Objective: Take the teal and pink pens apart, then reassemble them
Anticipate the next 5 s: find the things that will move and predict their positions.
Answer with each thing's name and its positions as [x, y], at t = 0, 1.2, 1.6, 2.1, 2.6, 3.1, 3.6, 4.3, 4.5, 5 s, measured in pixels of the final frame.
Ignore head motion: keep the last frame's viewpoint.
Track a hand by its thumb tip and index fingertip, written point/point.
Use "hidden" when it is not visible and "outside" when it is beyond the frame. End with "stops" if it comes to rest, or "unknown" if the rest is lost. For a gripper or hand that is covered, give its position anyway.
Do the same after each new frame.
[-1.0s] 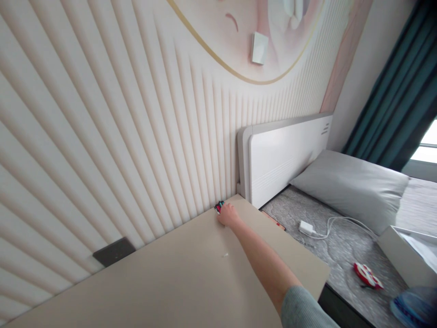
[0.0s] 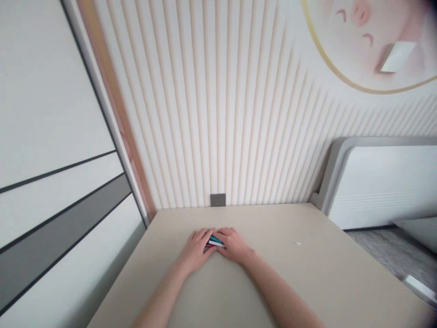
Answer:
bunch of pens: [216, 241] [220, 236] [220, 237] [219, 237] [217, 233] stops
silver pen tip cone: hidden hidden hidden hidden hidden hidden hidden [234, 236] [242, 235] [242, 240]
left hand: [214, 248]/[216, 230] [214, 243]/[219, 237] [212, 240]/[217, 237] [212, 240]/[213, 236] [212, 241]/[213, 237] [217, 244]/[218, 243] [218, 246]/[216, 248] stops
right hand: [216, 249]/[211, 235] [229, 238]/[225, 237] [228, 247]/[224, 232] [226, 244]/[220, 230] [224, 242]/[218, 228] [233, 240]/[232, 249] [234, 242]/[233, 246] [237, 237]/[234, 236] [245, 235]/[240, 236] [248, 244]/[242, 243]

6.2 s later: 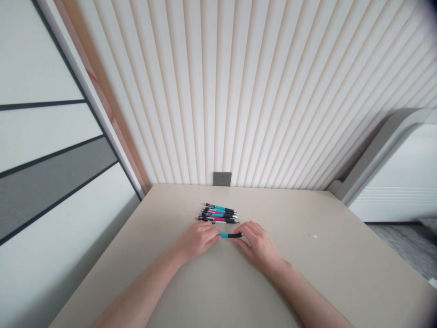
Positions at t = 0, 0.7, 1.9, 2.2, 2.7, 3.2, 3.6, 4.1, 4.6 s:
teal pen barrel: [223, 236] [223, 235] [224, 237] [224, 237] [222, 229] [210, 226] [220, 232] [210, 222] [221, 243]
black pen grip section: [235, 235] [235, 235] [235, 237] [234, 236] [243, 226] [244, 226] [243, 233] [240, 243] hidden
white ink refill: hidden hidden hidden hidden [233, 227] [234, 225] [231, 231] [226, 236] hidden
left hand: [221, 238]/[216, 242] [222, 238]/[219, 239] [223, 241]/[220, 240] [221, 239]/[222, 239] [217, 232]/[224, 228] [213, 231]/[225, 224] [219, 234]/[224, 229] [206, 228]/[216, 216] [221, 246]/[225, 242]
right hand: [235, 240]/[235, 235] [237, 239]/[234, 236] [235, 241]/[232, 239] [235, 239]/[233, 238] [246, 228]/[239, 225] [244, 229]/[239, 226] [242, 235]/[236, 233] [236, 240]/[236, 245] [227, 246]/[225, 240]

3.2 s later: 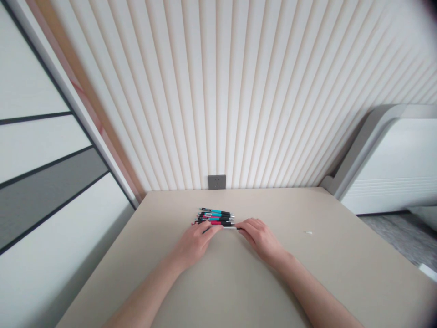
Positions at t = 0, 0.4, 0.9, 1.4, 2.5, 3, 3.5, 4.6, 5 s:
teal pen barrel: [207, 231] [216, 236] [206, 228] [217, 250] [216, 242] [209, 239] [204, 251] [206, 253] [204, 250]
black pen grip section: [240, 229] [239, 235] [237, 245] hidden [236, 249] stops
white ink refill: [229, 228] [227, 234] [222, 240] hidden [216, 245] [222, 246] stops
small white pen part: hidden hidden hidden hidden hidden [233, 236] [264, 229] [268, 229] [269, 229]
left hand: [210, 235]/[222, 228] [216, 238]/[220, 233] [202, 233]/[212, 220] [218, 251]/[222, 246] [208, 235]/[210, 230] [200, 228]/[204, 223] [204, 231]/[207, 229] [206, 233]/[210, 232] [197, 235]/[199, 236]
right hand: [240, 231]/[235, 229] [238, 237]/[233, 235] [233, 242]/[234, 248] [224, 250]/[222, 244] [226, 247]/[225, 250] [234, 238]/[232, 238] [266, 232]/[264, 234] [261, 234]/[258, 229] [237, 251]/[231, 246]

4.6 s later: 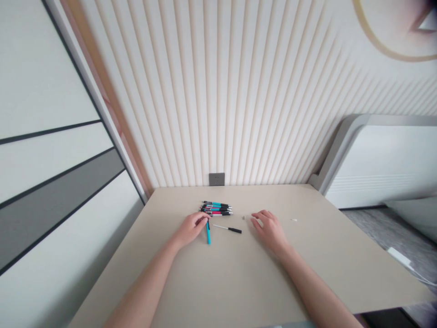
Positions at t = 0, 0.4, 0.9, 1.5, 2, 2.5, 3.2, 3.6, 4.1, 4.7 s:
teal pen barrel: [208, 232] [207, 229] [199, 240] [207, 229] stops
black pen grip section: [235, 231] [234, 231] [237, 236] [229, 235] [236, 233] [237, 228] [238, 222] [241, 219] [241, 219] [244, 217]
white ink refill: [221, 227] [221, 229] [228, 229] [220, 232] [219, 231] [222, 232] [218, 232] [219, 232] [220, 237] [221, 238]
left hand: [208, 219]/[211, 220] [201, 220]/[202, 222] [194, 252]/[198, 247] [215, 236]/[218, 229] [208, 232]/[210, 236] [213, 234]/[214, 240] [220, 243]/[218, 245] [221, 251]/[224, 248] [224, 259]/[224, 248] [207, 251]/[211, 232]
right hand: [254, 220]/[251, 218] [233, 234]/[229, 231] [236, 236]/[231, 234] [233, 238]/[225, 235] [239, 234]/[233, 235] [234, 233]/[230, 232] [238, 229]/[237, 232] [247, 225]/[244, 227] [248, 225]/[246, 227] [249, 222]/[248, 224]

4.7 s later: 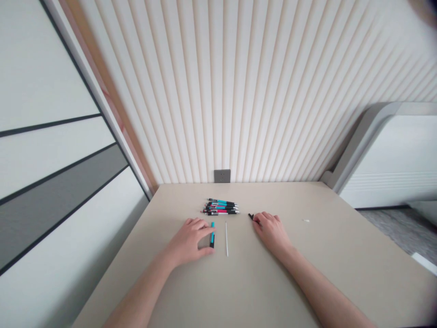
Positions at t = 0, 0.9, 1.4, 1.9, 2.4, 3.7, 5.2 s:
black pen grip section: [251, 216] [243, 230] [243, 230] [245, 228] [242, 225] [241, 225] [241, 230]
silver pen tip cone: hidden [254, 214] [252, 223] stops
left hand: [213, 252]/[217, 232] [214, 242]/[218, 228] [239, 245]/[244, 235] [244, 238]/[249, 240] [240, 237]/[247, 239] [241, 236]/[247, 237] [207, 213]/[212, 210]
right hand: [257, 222]/[255, 224] [258, 216]/[254, 212] [257, 225]/[253, 226] [258, 227]/[253, 224] [273, 216]/[268, 213] [265, 222]/[263, 219] [271, 222]/[272, 225]

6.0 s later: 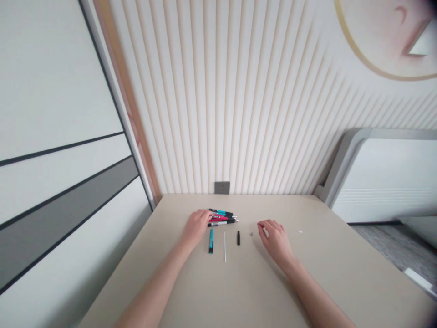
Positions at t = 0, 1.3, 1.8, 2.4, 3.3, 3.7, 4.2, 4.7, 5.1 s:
pink pen with black grip: [219, 219] [228, 225] [228, 225] [227, 222] [227, 222] [228, 223] stops
silver pen tip cone: hidden [245, 223] [245, 224] [255, 215] [255, 230] [254, 231] [252, 229] hidden hidden
left hand: [210, 217]/[213, 218] [211, 228]/[216, 223] [210, 227]/[216, 222] [211, 225]/[214, 222] [212, 226]/[216, 224] stops
right hand: [260, 226]/[257, 227] [248, 224]/[244, 228] [247, 223]/[242, 226] [256, 216]/[253, 216] [258, 233]/[253, 232] [256, 232]/[252, 232] [256, 232]/[250, 230] [255, 228]/[249, 224] [253, 225]/[249, 223]

